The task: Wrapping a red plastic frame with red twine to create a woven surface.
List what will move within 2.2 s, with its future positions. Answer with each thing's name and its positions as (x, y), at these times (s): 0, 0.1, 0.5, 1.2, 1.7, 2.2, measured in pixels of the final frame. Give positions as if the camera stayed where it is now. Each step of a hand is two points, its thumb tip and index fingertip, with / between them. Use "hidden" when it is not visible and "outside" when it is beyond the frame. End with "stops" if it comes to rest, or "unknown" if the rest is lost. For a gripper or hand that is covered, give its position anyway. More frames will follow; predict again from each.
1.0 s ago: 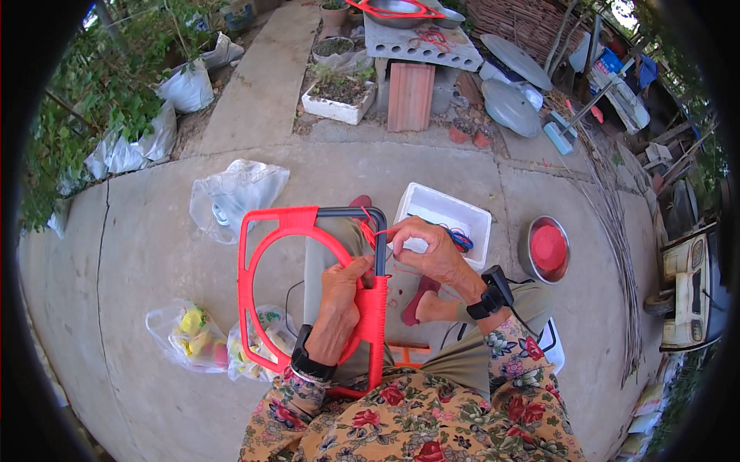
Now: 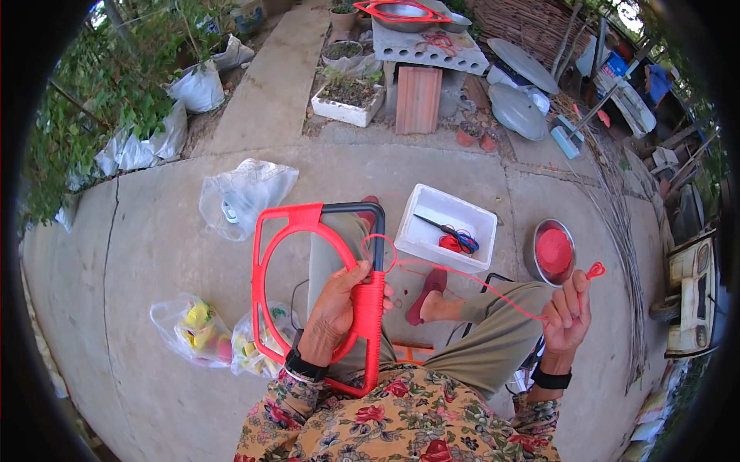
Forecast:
small bundle of red twine: (595, 271) (608, 292) (494, 266) (452, 287) (434, 278) (403, 291)
left hand: (366, 262)/(376, 272) (367, 263)/(376, 272) (382, 267)/(383, 270) (374, 271)/(378, 274) (377, 273)/(379, 268) (377, 272)/(352, 249)
right hand: (590, 282)/(579, 292) (603, 298)/(593, 305) (487, 282)/(481, 273) (437, 298)/(436, 311) (429, 287)/(438, 295) (403, 292)/(412, 292)

